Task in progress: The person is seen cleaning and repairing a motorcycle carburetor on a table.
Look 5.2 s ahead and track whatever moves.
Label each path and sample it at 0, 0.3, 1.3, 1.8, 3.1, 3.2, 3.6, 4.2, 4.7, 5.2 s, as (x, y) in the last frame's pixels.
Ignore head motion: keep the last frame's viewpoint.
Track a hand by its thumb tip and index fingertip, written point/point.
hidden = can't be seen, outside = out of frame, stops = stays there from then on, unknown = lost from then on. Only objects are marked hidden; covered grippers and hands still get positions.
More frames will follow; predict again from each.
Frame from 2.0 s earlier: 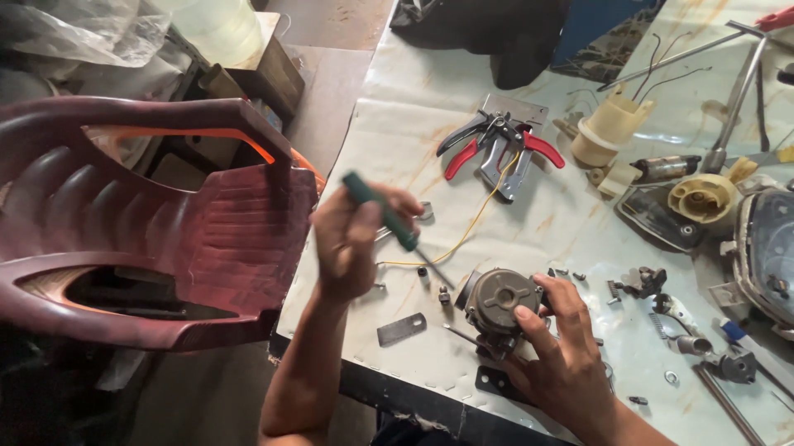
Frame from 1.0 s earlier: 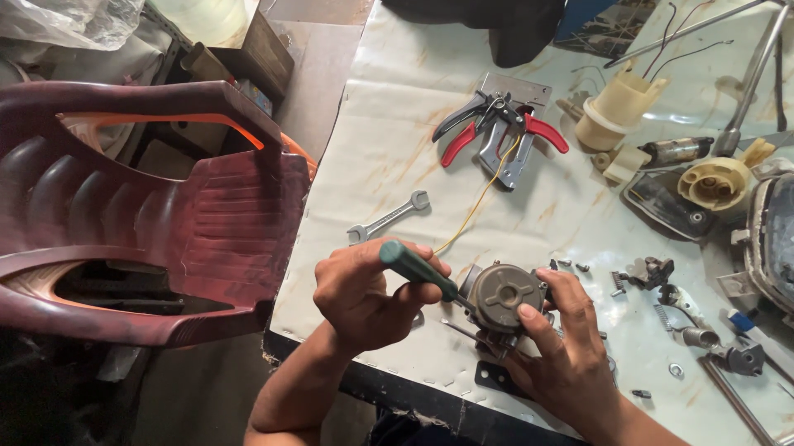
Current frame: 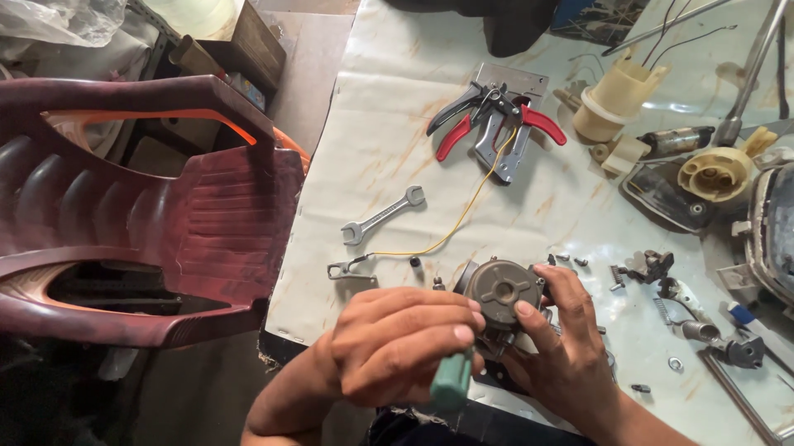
green-handled screwdriver: (453, 372) (453, 344) (430, 309) (420, 301) (418, 302) (415, 301) (419, 299) (418, 301) (408, 298) (413, 306)
metal motorcycle carburetor: (502, 296) (499, 303) (499, 302) (493, 306) (493, 306) (492, 307) (492, 309) (488, 310) stops
left hand: (483, 363)/(460, 323) (477, 340)/(455, 300) (450, 308)/(433, 273) (446, 334)/(396, 274) (437, 349)/(367, 299) (429, 327)/(355, 282) (419, 324)/(365, 277) (416, 320)/(365, 288) (406, 318)/(347, 285) (414, 329)/(370, 297)
right hand: (492, 340)/(517, 304) (489, 342)/(509, 310) (491, 341)/(509, 309) (492, 340)/(505, 312) (489, 346)/(504, 314) (490, 346)/(503, 315) (493, 347)/(503, 317) (494, 346)/(500, 319) stops

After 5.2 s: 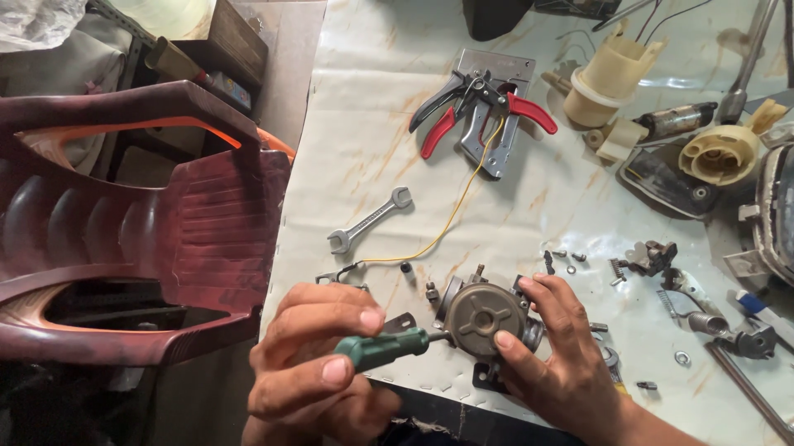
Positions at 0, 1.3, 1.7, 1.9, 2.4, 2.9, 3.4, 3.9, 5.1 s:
green-handled screwdriver: (393, 347) (371, 365) (382, 350) (388, 378) (409, 395) (411, 395) (419, 394) (421, 395) (418, 388)
metal motorcycle carburetor: (488, 321) (489, 327) (480, 335) (481, 334) (484, 332) (487, 333) (488, 335) (487, 335) (484, 341)
left hand: (397, 369)/(342, 345) (402, 391)/(324, 373) (402, 371)/(343, 338) (391, 397)/(350, 391) (415, 424)/(370, 421) (441, 423)/(395, 427) (437, 410)/(384, 417) (402, 397)/(389, 399) (399, 399)/(398, 375)
right hand: (498, 354)/(497, 333) (485, 353)/(501, 333) (492, 362)/(489, 353) (493, 363)/(491, 350) (494, 363)/(492, 350) (494, 364)/(498, 348) (494, 366)/(500, 349) (490, 372)/(499, 351) (484, 379)/(495, 357)

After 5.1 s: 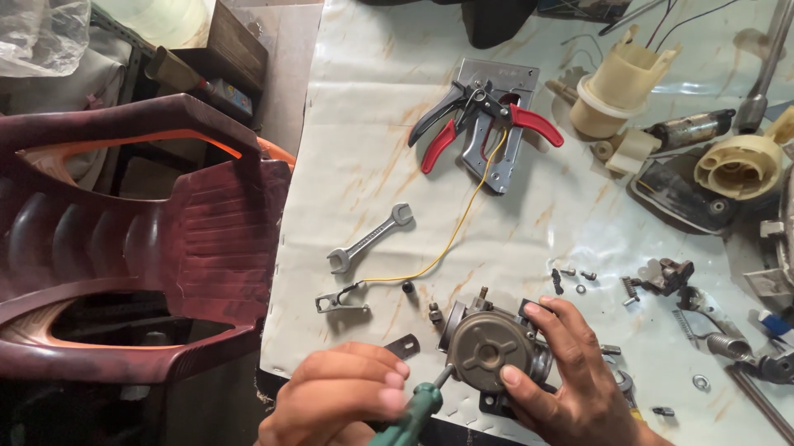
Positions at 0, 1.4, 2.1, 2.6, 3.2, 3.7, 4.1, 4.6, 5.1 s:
green-handled screwdriver: (418, 410) (426, 406) (422, 410) (423, 413) (430, 405) (404, 432) (406, 324) (518, 303) (522, 299)
left hand: (399, 421)/(397, 396) (407, 432)/(403, 410) outside/(388, 429) outside/(383, 430) outside/(415, 431) outside/(403, 425) (320, 287)/(398, 288) (547, 345)/(492, 261) (551, 343)/(500, 262)
right hand: (493, 388)/(503, 370) (497, 386)/(496, 381) (504, 375)/(499, 368) (503, 377)/(498, 369) (501, 374)/(494, 369) (499, 371)/(491, 368) (497, 374)/(491, 362) (494, 372)/(491, 360) (493, 368)/(486, 356)

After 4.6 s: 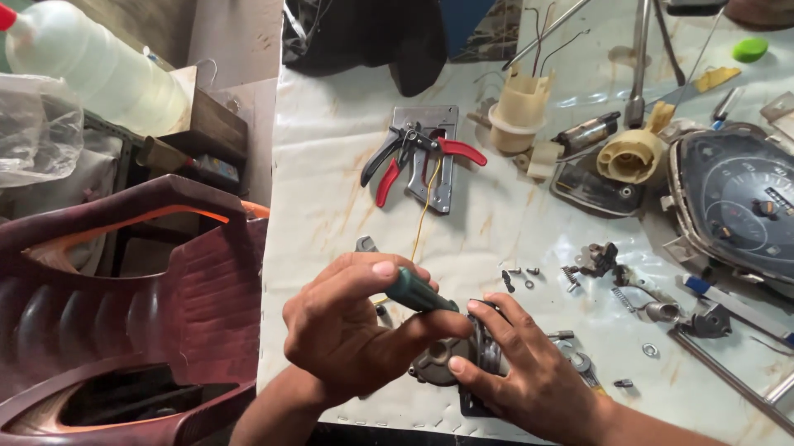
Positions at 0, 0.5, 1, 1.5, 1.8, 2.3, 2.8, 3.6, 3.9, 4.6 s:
green-handled screwdriver: (422, 295) (428, 291) (435, 315) (441, 327) (457, 343) (457, 341) (456, 344) (467, 335) (457, 329) (447, 364)
metal motorcycle carburetor: (457, 354) (455, 353) (463, 349) (468, 342) (472, 345) (474, 344) (470, 344) (466, 350) (461, 339) (444, 348)
left hand: (459, 328)/(388, 263) (466, 327)/(396, 263) (471, 344)/(398, 286) (489, 366)/(412, 305) (491, 385)/(428, 342) (480, 373)/(428, 331) (487, 375)/(419, 338) (480, 354)/(465, 325) (479, 361)/(444, 308) (407, 378)/(434, 342)
right hand: (469, 375)/(454, 360) (467, 371)/(451, 358) (467, 374)/(454, 361) (462, 379)/(450, 360) (468, 371)/(457, 353) (464, 369)/(459, 354) (463, 381)/(455, 352) (456, 393)/(449, 363) (460, 372)/(451, 349) (462, 372)/(438, 376)

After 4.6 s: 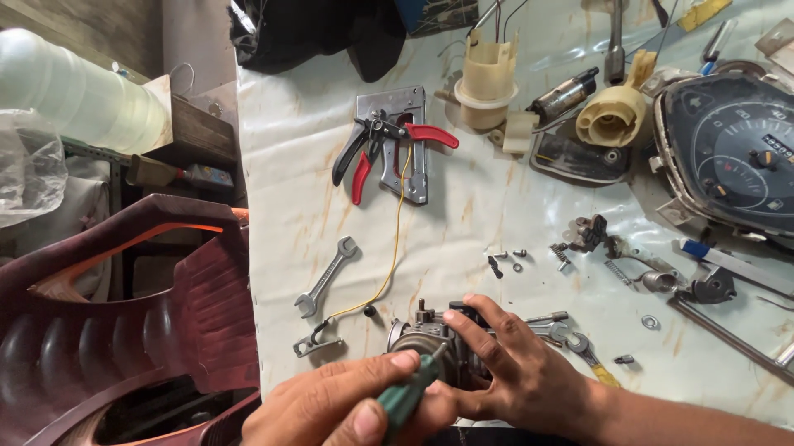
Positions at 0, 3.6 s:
right hand: (459, 372)/(430, 382) (473, 360)/(440, 382)

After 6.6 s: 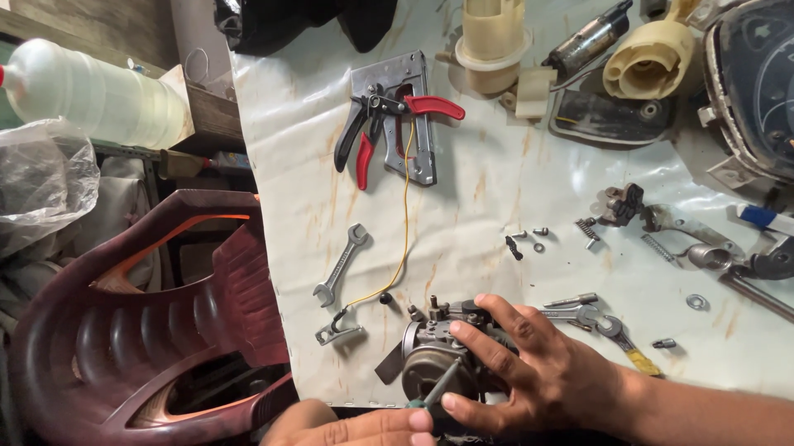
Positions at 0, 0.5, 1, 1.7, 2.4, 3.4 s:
right hand: (467, 382)/(452, 397) (469, 373)/(453, 394) (471, 367)/(449, 389) (473, 368)/(447, 388) (469, 376)/(449, 393) (478, 368)/(448, 390)

